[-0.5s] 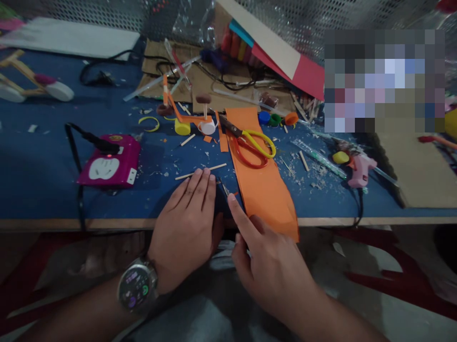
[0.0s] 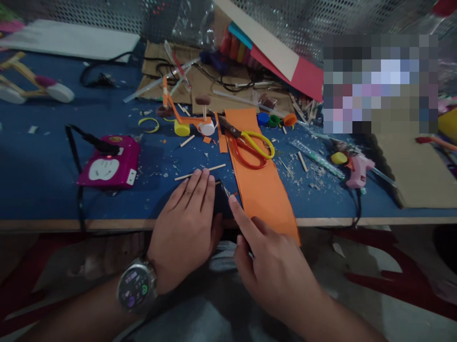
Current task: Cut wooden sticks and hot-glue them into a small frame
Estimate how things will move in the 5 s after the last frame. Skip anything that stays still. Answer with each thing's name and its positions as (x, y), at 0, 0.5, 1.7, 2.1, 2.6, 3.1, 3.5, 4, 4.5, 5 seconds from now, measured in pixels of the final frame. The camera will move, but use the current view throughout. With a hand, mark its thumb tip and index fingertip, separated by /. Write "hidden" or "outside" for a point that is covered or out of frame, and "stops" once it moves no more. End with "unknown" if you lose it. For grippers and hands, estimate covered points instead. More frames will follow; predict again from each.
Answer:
red and black utility knife: (227, 193) (324, 157) (260, 199) (261, 178) (274, 165) (272, 168) (277, 171) (266, 190) (267, 190) (240, 206)
short wooden stick: (218, 182) (215, 179) (205, 175) stops
short wooden stick: hidden hidden hidden (229, 245) (230, 251) (230, 256) (230, 258) (215, 186) (210, 185) (208, 186)
left hand: (217, 212)/(214, 178) (219, 203)/(209, 171) (238, 218)/(250, 221) (214, 204)/(225, 204) (226, 251)/(228, 238) (218, 236)/(218, 225) (224, 263)/(226, 256) (205, 197)/(212, 187) (202, 187)/(203, 187) (199, 188)/(202, 188)
right hand: (243, 239)/(227, 197) (315, 167)/(318, 154) (241, 226)/(247, 209) (245, 201)/(250, 189) (258, 188)/(262, 177) (258, 189)/(261, 178) (266, 191)/(263, 179) (265, 197)/(257, 185) (267, 199)/(259, 177) (253, 231)/(238, 195)

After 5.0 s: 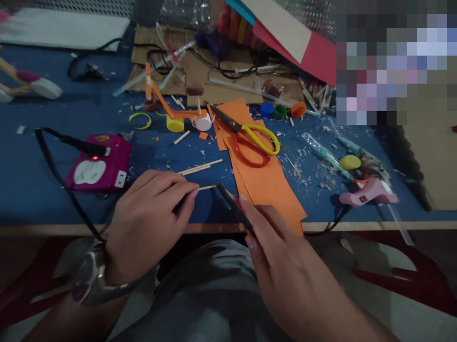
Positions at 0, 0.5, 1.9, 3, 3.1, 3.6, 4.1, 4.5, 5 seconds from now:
red and black utility knife: (239, 211) (247, 204) (242, 208) (222, 201) (222, 201) (221, 204) (221, 201) (223, 205) (221, 201)
left hand: (193, 190)/(197, 190) (187, 195)/(202, 193) (195, 197)/(205, 194) (199, 206)/(210, 193) (198, 205)/(209, 193) (198, 206)/(212, 193) (199, 206)/(210, 193) (199, 205)/(207, 191) (198, 205)/(206, 190)
right hand: (252, 238)/(236, 198) (260, 231)/(243, 191) (258, 238)/(241, 197) (237, 242)/(222, 200) (238, 243)/(224, 200) (238, 244)/(224, 201) (236, 242)/(221, 201) (239, 246)/(225, 203) (236, 242)/(221, 202)

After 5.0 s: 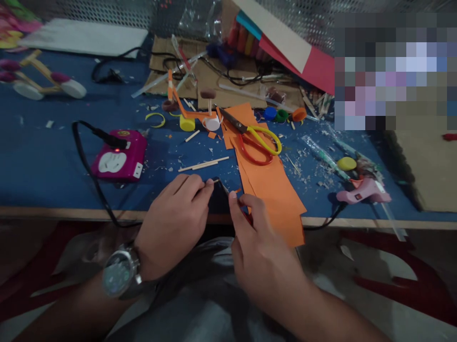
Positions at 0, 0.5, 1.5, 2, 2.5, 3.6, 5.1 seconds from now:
red and black utility knife: (227, 193) (303, 203) (316, 189) stops
long wooden stick: (204, 164) (204, 164) (204, 164) (208, 169) (209, 168) (255, 144) (248, 130)
short wooden stick: (205, 166) (205, 166) (205, 166) (205, 165) hidden (269, 112) (280, 128)
short wooden stick: (215, 181) (212, 180) hidden hidden hidden (270, 115) (283, 128)
left hand: (206, 195)/(213, 184) (208, 187)/(211, 184) (198, 161)/(196, 168) (202, 165)/(200, 169) (206, 165)/(204, 175) (284, 131)/(267, 141) (272, 124)/(259, 123)
right hand: (240, 231)/(226, 195) (300, 213)/(286, 183) (329, 163)/(319, 156) (265, 145)/(255, 149) (266, 143)/(255, 146) (268, 157)/(274, 90) (269, 155)/(299, 78)

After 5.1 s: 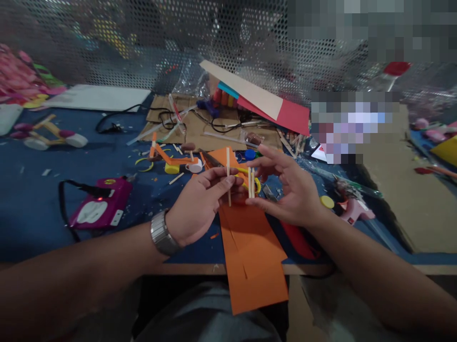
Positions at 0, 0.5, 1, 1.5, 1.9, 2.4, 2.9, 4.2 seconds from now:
long wooden stick: (228, 176) (219, 174) (220, 183) (223, 191) (229, 193) (241, 198) (241, 211) (250, 208)
short wooden stick: (250, 182) (248, 183) (246, 184) (248, 182) (256, 172) (276, 183) (272, 185) (294, 164)
short wooden stick: (253, 182) (251, 183) (249, 184) (251, 182) (259, 172) (277, 185) (274, 186) (294, 165)
left hand: (244, 178)/(234, 174) (238, 169)/(227, 181) (245, 179)/(230, 198) (247, 198)/(247, 195) (246, 193)/(254, 192) (253, 199)/(258, 213) (249, 188)/(251, 215) (262, 162)/(254, 176)
right hand: (245, 204)/(258, 147) (243, 204)/(251, 150) (242, 206)/(248, 151) (244, 201)/(251, 150) (253, 189)/(259, 143) (291, 205)/(259, 154) (289, 206)/(256, 155) (312, 174)/(279, 134)

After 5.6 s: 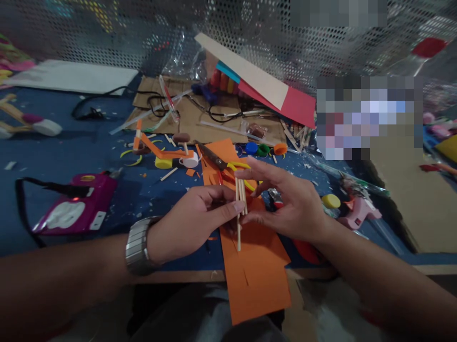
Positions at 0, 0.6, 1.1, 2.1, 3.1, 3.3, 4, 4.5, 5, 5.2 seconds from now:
long wooden stick: (239, 215) (238, 214) (238, 210) (228, 192) (230, 185) stops
short wooden stick: (241, 197) (242, 196) (241, 193) (240, 204) stops
short wooden stick: (244, 197) (245, 196) (244, 193) (243, 203) (240, 203) stops
left hand: (254, 206)/(242, 216) (262, 212)/(241, 215) (264, 215)/(244, 214) (242, 179)/(235, 188) (244, 196)/(242, 189) (245, 198)/(240, 189) (253, 204)/(238, 200) (256, 212)/(237, 201) (256, 218)/(238, 198) (254, 215)/(238, 206)
right hand: (237, 226)/(246, 155) (238, 222)/(248, 156) (240, 221)/(255, 151) (244, 232)/(251, 157) (240, 230)/(241, 162) (240, 226)/(241, 162) (239, 230)/(242, 164) (238, 226)/(237, 166) (239, 225)/(241, 167) (239, 226)/(242, 167)

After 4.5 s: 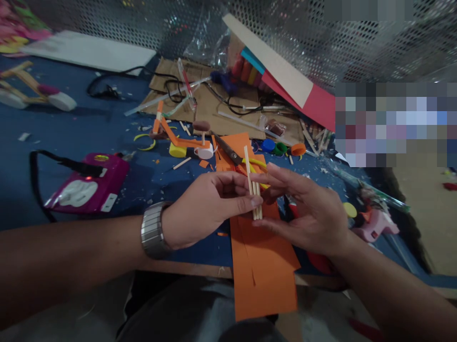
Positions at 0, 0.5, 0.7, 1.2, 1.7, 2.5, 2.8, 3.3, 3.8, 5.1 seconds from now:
long wooden stick: (251, 182) (250, 183) (251, 182) (252, 183) (253, 182) (270, 200) (248, 227) (218, 223) (197, 219) (186, 222)
short wooden stick: (256, 201) (257, 202) (257, 202) (256, 202) (256, 203) (264, 220) (241, 221) (209, 221) (183, 221) (182, 219)
short wooden stick: (259, 201) (260, 202) (259, 202) (259, 202) (260, 203) (267, 222) (243, 222) (209, 223) (183, 224) (182, 225)
left hand: (278, 211)/(254, 198) (279, 218)/(257, 194) (276, 214)/(257, 204) (272, 218)/(259, 204) (280, 222)/(257, 202) (279, 232)/(264, 231) (223, 236)/(220, 248) (165, 226)/(179, 239) (173, 225)/(182, 219) (160, 231)/(168, 227)
right hand: (252, 224)/(267, 161) (254, 223)/(271, 162) (253, 223)/(273, 162) (252, 220)/(268, 164) (253, 225)/(277, 165) (290, 188)/(285, 145) (270, 214)/(254, 202) (197, 223)/(206, 224) (204, 219)/(202, 220) (201, 220)/(200, 221)

